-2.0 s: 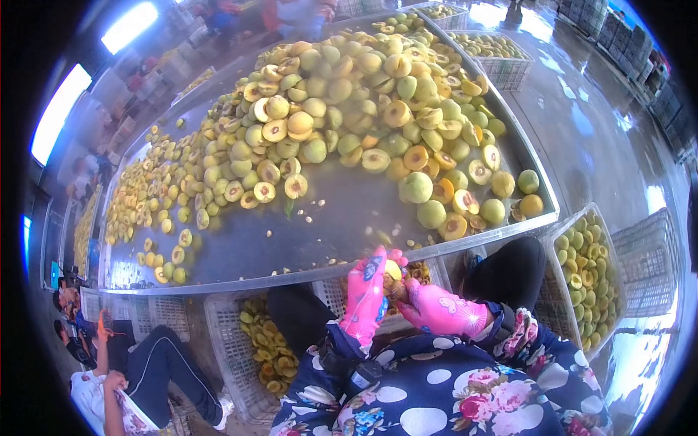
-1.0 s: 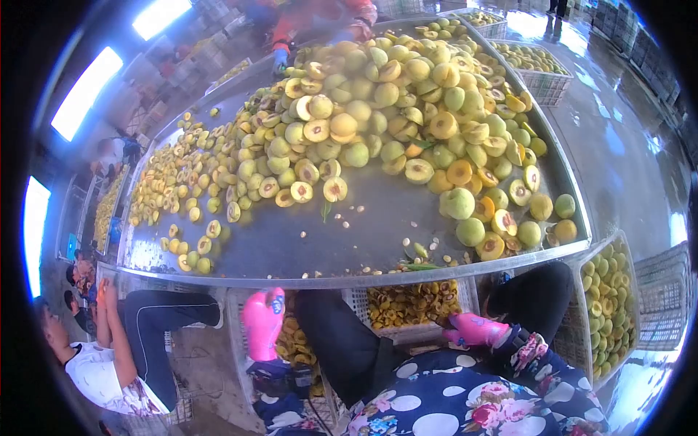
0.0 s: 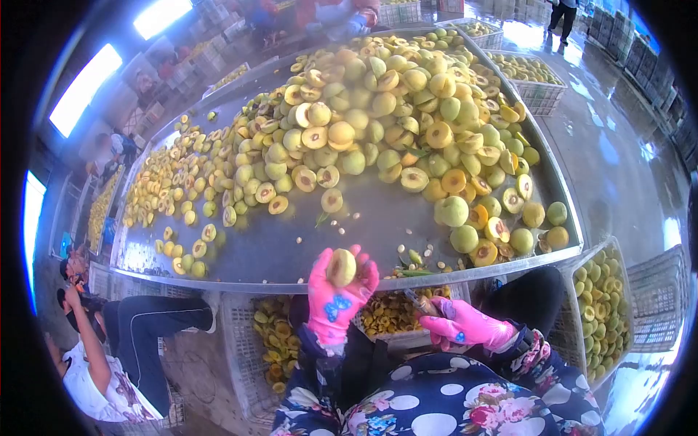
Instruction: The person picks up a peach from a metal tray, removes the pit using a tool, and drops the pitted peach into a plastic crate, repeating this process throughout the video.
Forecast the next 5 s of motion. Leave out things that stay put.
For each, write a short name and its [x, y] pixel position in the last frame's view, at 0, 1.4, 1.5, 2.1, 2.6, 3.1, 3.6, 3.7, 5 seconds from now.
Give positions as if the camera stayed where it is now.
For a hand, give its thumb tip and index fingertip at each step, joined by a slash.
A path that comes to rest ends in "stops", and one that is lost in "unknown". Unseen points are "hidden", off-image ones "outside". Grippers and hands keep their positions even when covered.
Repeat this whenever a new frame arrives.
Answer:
metal pitting tool: [421, 303] [410, 324] [409, 323] [404, 324] [408, 329] [430, 325] [433, 326] [433, 324] [420, 319]
yellow peach half: [341, 267] [402, 310] [401, 311] [400, 310] [404, 311] hidden hidden hidden hidden
yellow peach half: [278, 205] [278, 205] [278, 205] [278, 205] [278, 205] [278, 205] [294, 201] [301, 202] [416, 307]
left hand: [330, 253]/[355, 248] [387, 294]/[404, 291] [390, 295]/[405, 293] [389, 294]/[400, 294] [387, 294]/[406, 291] [246, 285]/[244, 292] [296, 197]/[290, 197] [301, 200]/[297, 198] [402, 288]/[420, 285]
right hand: [423, 321]/[426, 321] [414, 342]/[419, 331] [415, 343]/[421, 332] [412, 340]/[416, 331] [414, 346]/[419, 360] [431, 338]/[440, 331] [432, 338]/[444, 332] [432, 336]/[443, 333] [424, 340]/[424, 320]

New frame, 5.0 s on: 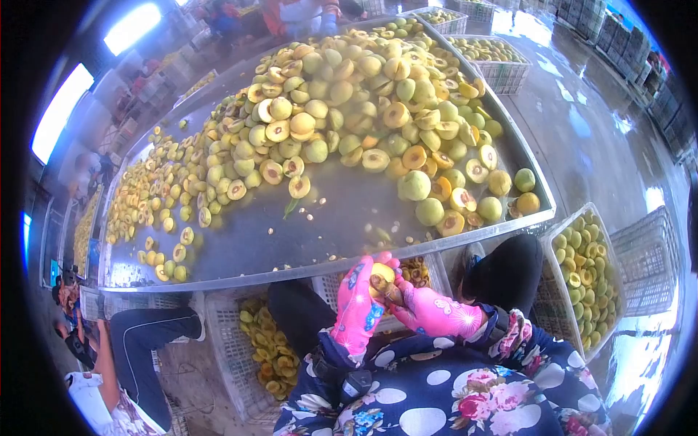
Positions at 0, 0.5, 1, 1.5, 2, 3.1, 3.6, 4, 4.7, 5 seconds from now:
metal pitting tool: [389, 291] [388, 293] [388, 284] [405, 285] [402, 292] [412, 251] [409, 283] [404, 285] stops
yellow peach half: [381, 277] [381, 276] [381, 269] [349, 270] hidden hidden hidden hidden hidden hidden
yellow peach half: [299, 186] [299, 186] [299, 186] [299, 186] [299, 186] [390, 275] [382, 271] [386, 274] stops
left hand: [365, 259]/[384, 255] [362, 263]/[382, 260] [360, 255]/[380, 248] [332, 260]/[346, 248] [278, 203]/[271, 205] [378, 255]/[397, 252] [366, 256]/[394, 246] [369, 258]/[393, 251] [383, 257]/[400, 259] [377, 256]/[394, 258]
right hand: [396, 312]/[394, 293] [391, 309]/[392, 320] [402, 295]/[397, 313] [417, 301]/[413, 315] [409, 305]/[408, 314] [405, 272]/[407, 263] [413, 305]/[416, 299] [408, 308]/[408, 301] stops

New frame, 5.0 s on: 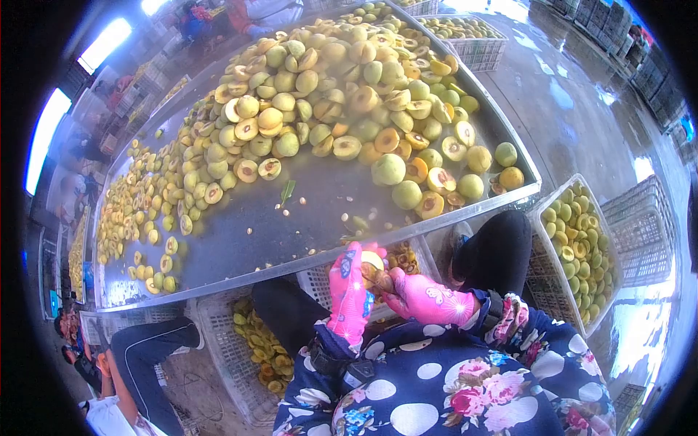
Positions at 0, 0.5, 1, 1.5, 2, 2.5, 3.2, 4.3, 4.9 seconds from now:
metal pitting tool: [381, 279] [379, 278] [377, 279] [386, 282] [396, 282] [396, 259] [414, 234] [408, 251] [401, 258]
yellow peach half: [371, 264] [370, 263] [367, 262] [306, 279] hidden hidden hidden hidden hidden
yellow peach half: [269, 169] [269, 169] [269, 169] [269, 169] [269, 169] [297, 183] [365, 258] [390, 270] [394, 291]
left hand: [352, 247]/[371, 246] [352, 248]/[367, 246] [350, 245]/[364, 244] [284, 265]/[299, 255] [244, 194]/[241, 200] [295, 184]/[294, 179] [361, 262]/[366, 252] [384, 296]/[389, 277] [349, 256]/[361, 255]
right hand: [388, 300]/[395, 287] [389, 297]/[394, 284] [380, 295]/[382, 312] [392, 299]/[395, 309] [395, 293]/[405, 293] [395, 274]/[397, 275] [398, 250]/[398, 238] [396, 269]/[388, 269] [400, 287]/[388, 273]

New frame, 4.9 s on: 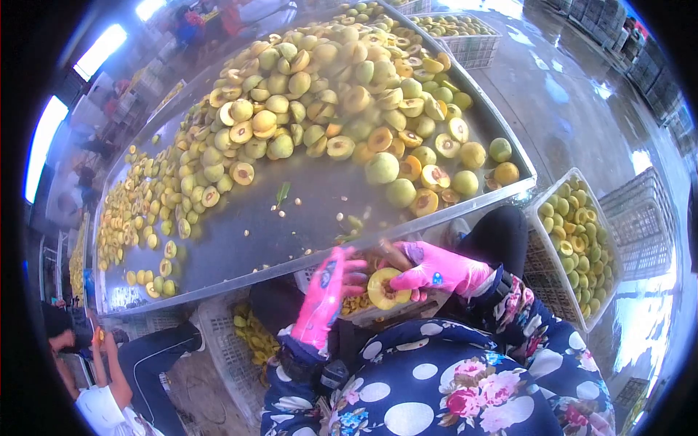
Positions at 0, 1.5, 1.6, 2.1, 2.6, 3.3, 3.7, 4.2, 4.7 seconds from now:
metal pitting tool: [395, 255] [379, 280] [379, 279] [370, 284] [373, 287] [375, 291] [375, 292] [373, 285] [389, 283]
yellow peach half: [388, 288] [362, 272] [362, 272] [362, 267] [363, 272] [367, 281] [368, 279] [363, 271] hidden
left hand: [343, 254]/[356, 253] [342, 255]/[360, 245] [343, 254]/[358, 244] [347, 252]/[357, 246] [353, 256]/[366, 255] [361, 264]/[373, 264] [363, 261]/[374, 262] [350, 258]/[364, 253] [228, 282]/[220, 276]
right hand: [394, 283]/[382, 271] [383, 303]/[388, 295] [384, 302]/[385, 289] [370, 300]/[375, 285] [374, 305]/[385, 311] [380, 306]/[402, 320] [379, 307]/[401, 319] [382, 296]/[388, 316] [387, 296]/[397, 297]

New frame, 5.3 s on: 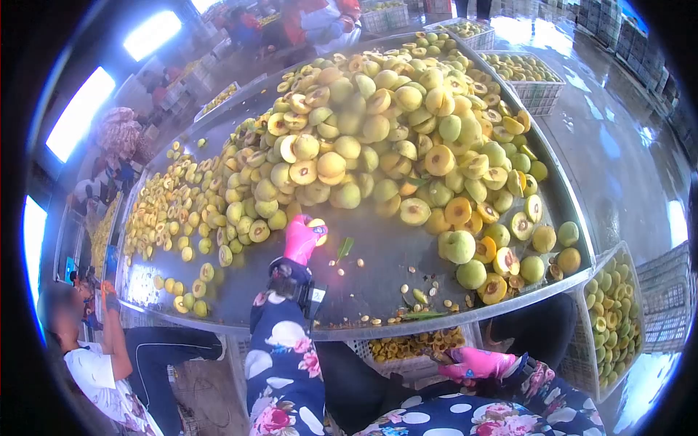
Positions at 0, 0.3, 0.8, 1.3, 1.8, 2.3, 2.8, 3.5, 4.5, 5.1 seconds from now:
metal pitting tool: [442, 358] [433, 345] [437, 365] [436, 367] [436, 380] [436, 385] [438, 363] [461, 356] [438, 365] [433, 371]
yellow peach half: [316, 231] [374, 306] [414, 352] [422, 362] [425, 368] [416, 360] hidden hidden hidden hidden
left hand: [323, 227]/[313, 222] [362, 291]/[381, 282] [394, 333]/[422, 323] [402, 346]/[426, 335] [417, 345]/[435, 347] [392, 341]/[417, 337] [346, 289]/[338, 281] [388, 201]/[386, 196] [395, 338]/[419, 325] [412, 334]/[428, 336]
right hand: [442, 370]/[449, 371] [434, 365]/[433, 362] [437, 386]/[440, 382] [434, 389]/[433, 383] [437, 398]/[434, 395] [447, 399]/[438, 412] [442, 379]/[447, 378] [459, 369]/[464, 369] [439, 387]/[444, 382] [432, 388]/[434, 378]

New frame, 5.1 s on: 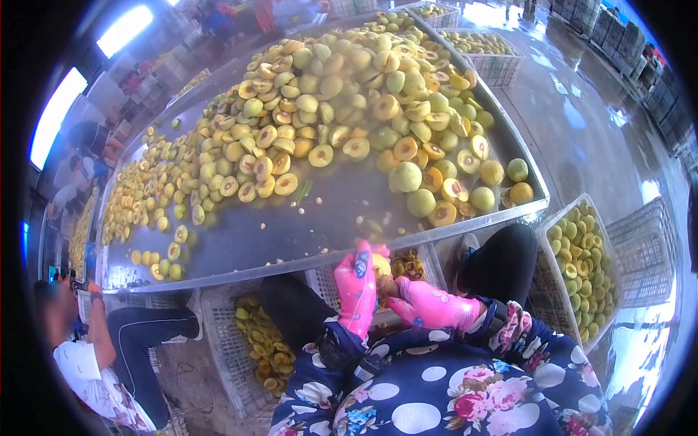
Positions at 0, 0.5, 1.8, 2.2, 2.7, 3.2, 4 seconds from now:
metal pitting tool: [388, 287] [386, 287] [412, 279] [396, 264] [393, 275] stops
yellow peach half: [286, 184] [286, 184] [321, 182] [367, 242] [375, 266] [383, 268] [393, 265]
left hand: [362, 243]/[379, 249] [364, 249]/[385, 253] [319, 183]/[317, 180] [351, 240]/[367, 223] [357, 247]/[380, 240] [365, 249]/[386, 244] [373, 247]/[395, 244]
right hand: [389, 304]/[391, 297] [398, 296]/[399, 319] [410, 294]/[422, 297] [400, 282]/[398, 285] [396, 296]/[400, 298] [399, 299]/[400, 291] [410, 289]/[402, 310]

